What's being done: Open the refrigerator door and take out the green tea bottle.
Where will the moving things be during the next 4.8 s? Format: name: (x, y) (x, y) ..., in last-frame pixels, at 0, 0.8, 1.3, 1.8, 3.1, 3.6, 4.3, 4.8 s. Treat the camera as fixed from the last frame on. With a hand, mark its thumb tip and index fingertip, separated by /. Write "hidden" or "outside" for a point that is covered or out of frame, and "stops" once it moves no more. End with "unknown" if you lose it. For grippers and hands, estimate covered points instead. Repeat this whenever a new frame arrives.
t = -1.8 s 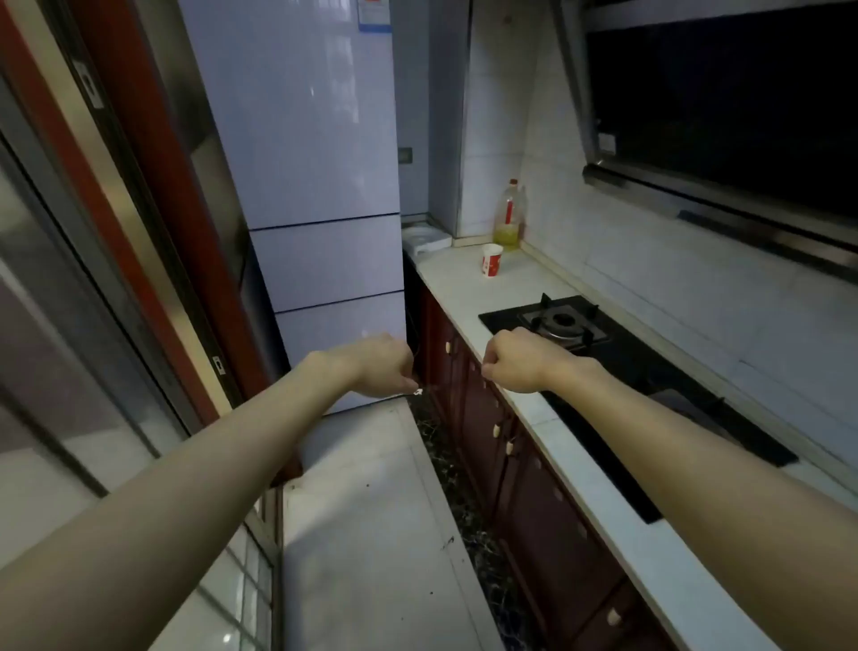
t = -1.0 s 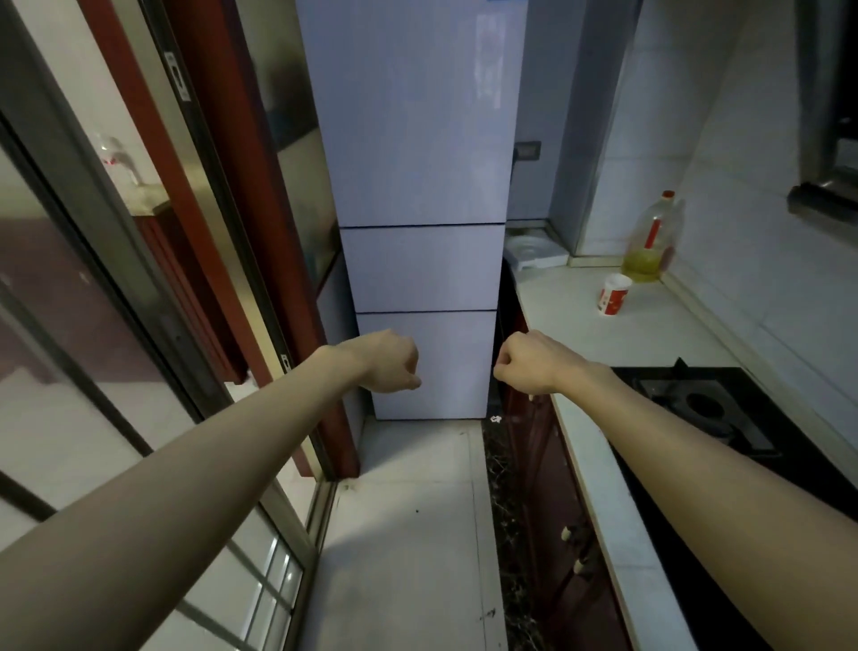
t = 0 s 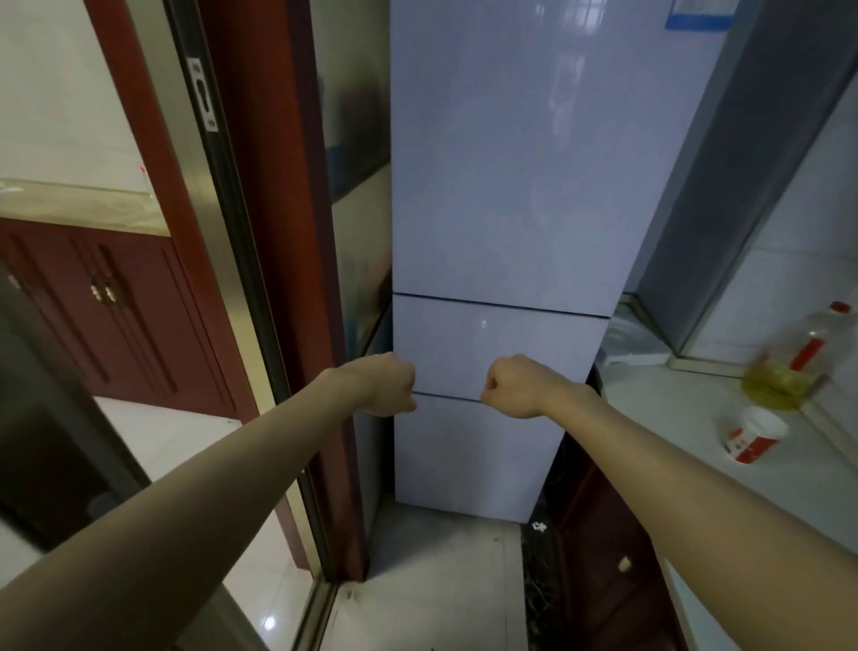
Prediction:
upper refrigerator door: (530, 154) (530, 154) (492, 162) (494, 157) (543, 175) (599, 207) (746, 218) (746, 218)
left hand: (413, 397)/(387, 401) (412, 297)/(406, 295) (393, 287)/(393, 290) (402, 264)/(393, 242) (405, 340)/(416, 349) (488, 380)/(495, 387) (553, 367)/(544, 368) (543, 362)/(550, 364)
right hand: (486, 392)/(499, 403) (451, 277)/(460, 277) (399, 233)/(397, 235) (401, 225)/(400, 217) (408, 312)/(417, 304) (462, 313)/(468, 315) (558, 339)/(566, 340) (607, 326)/(605, 332)

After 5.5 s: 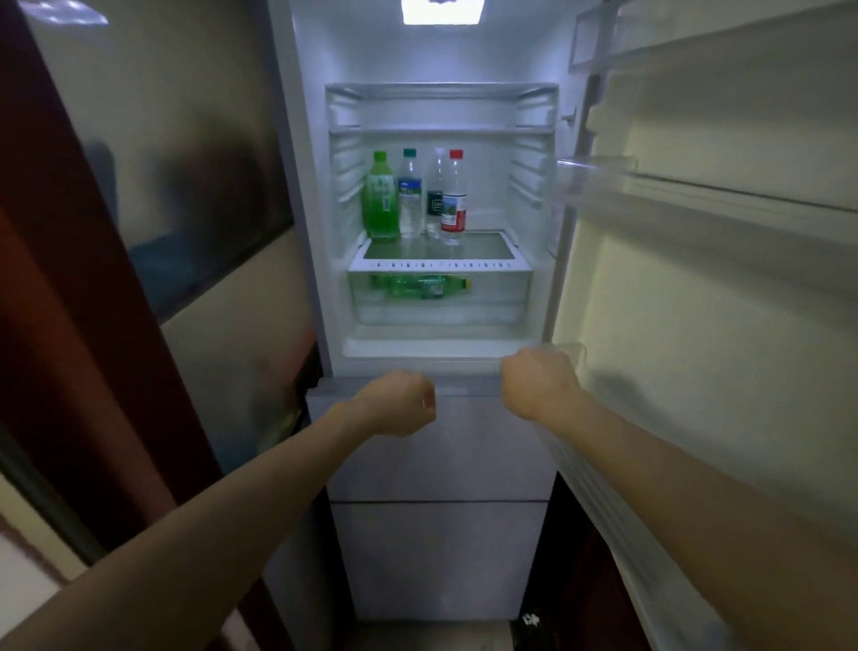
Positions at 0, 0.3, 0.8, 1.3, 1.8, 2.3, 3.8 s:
green tea bottle: (381, 199) (381, 199) (381, 199) (381, 199) (381, 199) (383, 196) (392, 213)
left hand: (429, 401)/(424, 410) (404, 362)/(403, 370) (394, 284)/(395, 290) (395, 256)/(395, 263) (401, 224)/(380, 214) (404, 219)/(363, 209) (410, 219)/(378, 214)
right hand: (515, 376)/(516, 380) (472, 346)/(476, 348) (428, 274)/(435, 272) (420, 249)/(425, 248) (413, 233)/(418, 235) (412, 244)/(417, 243) (412, 255)/(419, 254)

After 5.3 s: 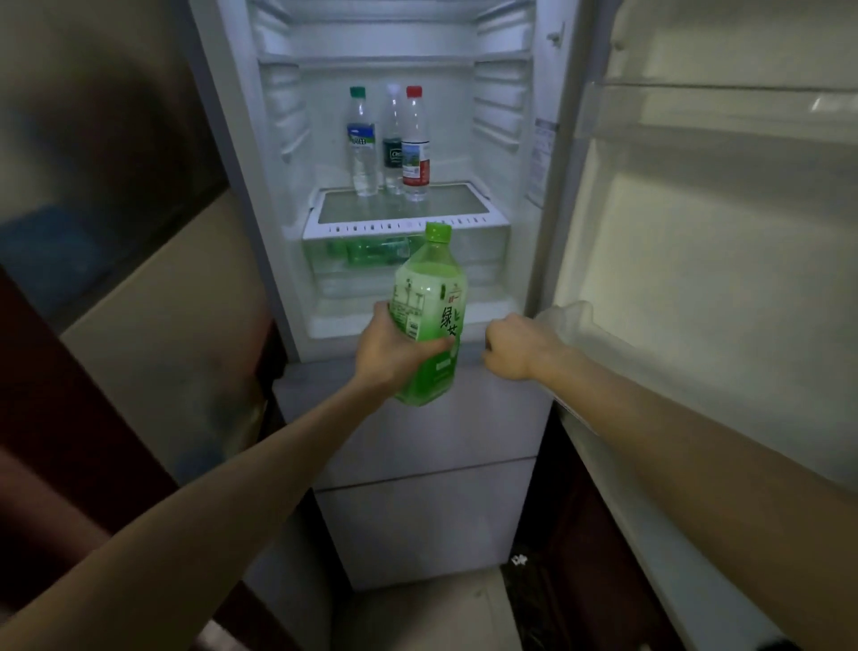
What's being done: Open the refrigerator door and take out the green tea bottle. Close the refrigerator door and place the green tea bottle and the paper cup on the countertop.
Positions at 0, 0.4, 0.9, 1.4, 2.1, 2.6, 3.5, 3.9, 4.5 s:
upper refrigerator door: (724, 215) (724, 215) (724, 215) (724, 215) (783, 184) (780, 193) (553, 248) (492, 216) (425, 168)
green tea bottle: (428, 318) (477, 424) (600, 493) (852, 613) outside outside outside (219, 630) (193, 519)
green bottle cap: (438, 232) (502, 327) (676, 371) outside outside outside (319, 549) (141, 519) (109, 404)
left hand: (454, 341)/(407, 313) (511, 449)/(446, 413) (650, 541)/(557, 459) outside/(749, 531) outside/(800, 548) outside/(748, 566) outside/(348, 597) (283, 641)/(201, 590) (258, 520)/(158, 506)
right hand: (490, 350)/(500, 356) (541, 463)/(557, 456) (694, 541)/(706, 536) outside outside outside (548, 582)/(645, 574) (313, 479)/(346, 457) (249, 352)/(183, 306)

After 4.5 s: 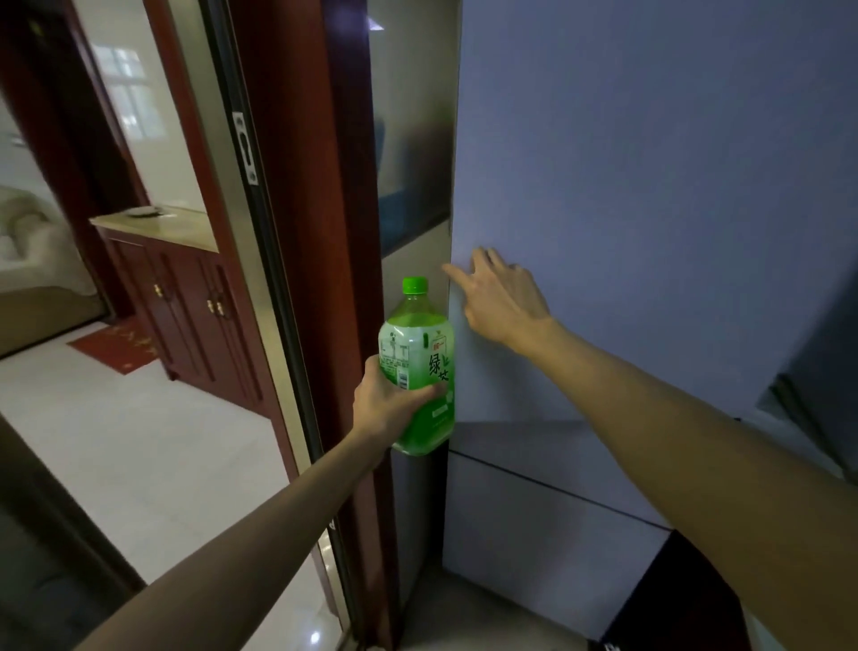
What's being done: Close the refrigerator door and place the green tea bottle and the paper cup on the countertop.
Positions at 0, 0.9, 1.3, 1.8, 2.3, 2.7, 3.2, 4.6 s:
upper refrigerator door: (637, 208) (630, 198) (620, 212) (620, 233) stops
green tea bottle: (417, 369) (471, 309) (467, 305) (503, 316) (658, 370) (853, 478) outside outside
green bottle cap: (416, 286) (481, 245) (474, 247) (520, 255) (698, 298) outside outside outside
left hand: (446, 388)/(398, 361) (489, 328)/(473, 306) (486, 321)/(469, 302) (523, 332)/(498, 312) (679, 400)/(648, 367) outside/(823, 457) outside outside
right hand: (473, 294)/(449, 257) (523, 287)/(516, 240) (540, 292)/(530, 245) (550, 289)/(552, 281) (736, 378)/(736, 375) outside outside outside

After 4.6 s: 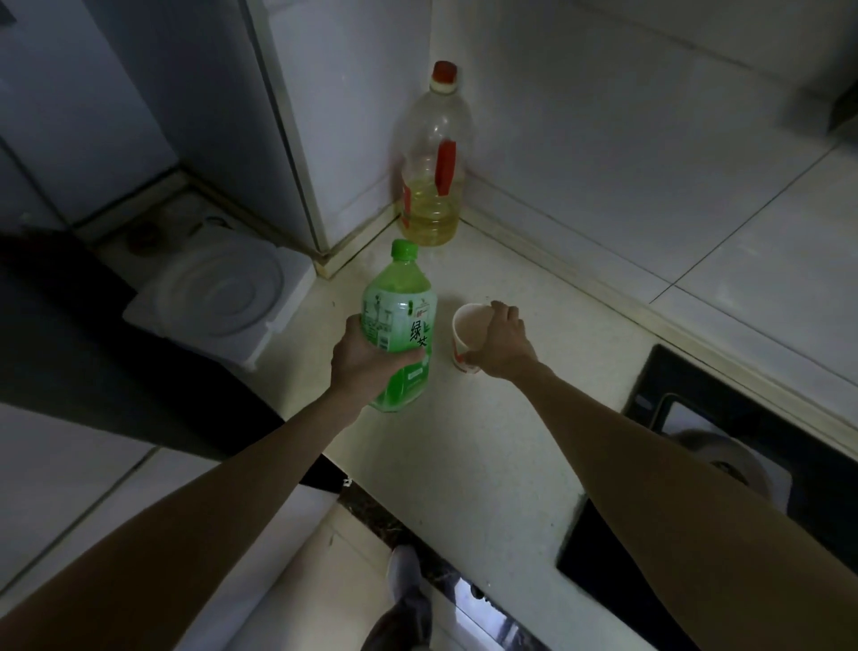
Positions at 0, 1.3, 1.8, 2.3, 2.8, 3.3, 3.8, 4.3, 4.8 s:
green tea bottle: (398, 329) outside outside outside hidden hidden hidden hidden outside
red and white paper cup: (473, 337) outside outside hidden hidden hidden hidden hidden outside
green bottle cap: (404, 250) outside hidden hidden hidden hidden hidden hidden outside
left hand: (424, 352)/(379, 322) outside outside outside unknown
right hand: (460, 360)/(495, 306) outside outside unknown

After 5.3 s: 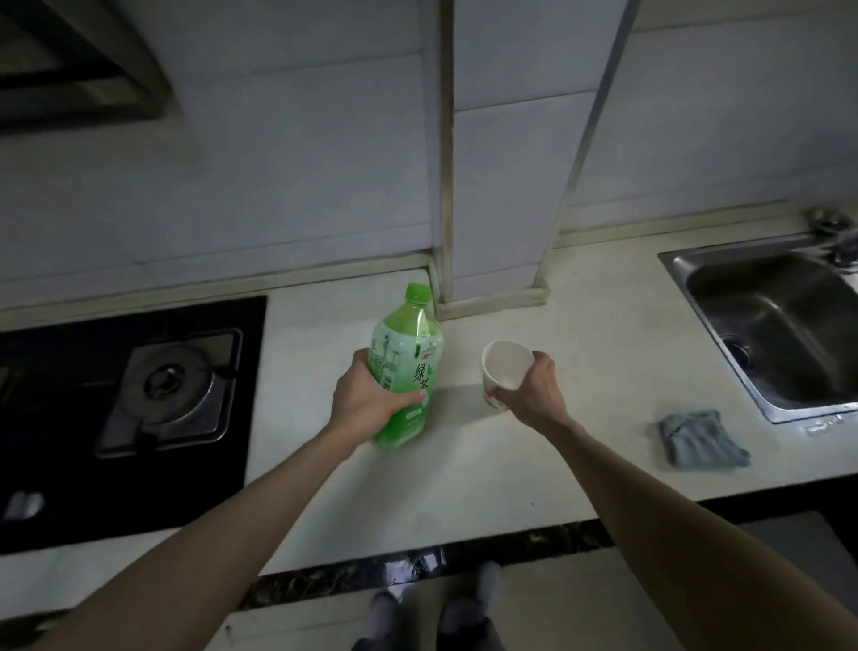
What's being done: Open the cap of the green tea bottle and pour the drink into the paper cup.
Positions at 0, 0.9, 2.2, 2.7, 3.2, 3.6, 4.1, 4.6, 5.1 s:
green tea bottle: (404, 368) (413, 439) (435, 371) (462, 374) (469, 380) (468, 390) (474, 389) (456, 392) (450, 406)
green bottle cap: (418, 293) (443, 365) (487, 262) (522, 282) (526, 292) (528, 303) (530, 297) (547, 280) (558, 322)
left hand: (428, 397)/(386, 360) (435, 482)/(392, 419) (466, 402)/(427, 333) (485, 412)/(451, 340) (494, 418)/(456, 343) (493, 425)/(454, 353) (499, 421)/(461, 354) (479, 424)/(446, 365) (471, 433)/(443, 379)
right hand: (488, 393)/(530, 358) (439, 339)/(489, 380) (470, 246)/(491, 270) (507, 266)/(513, 270) (511, 289)/(506, 275) (511, 287)/(506, 285) (511, 305)/(512, 298) (535, 288)/(531, 278) (553, 328)/(550, 322)

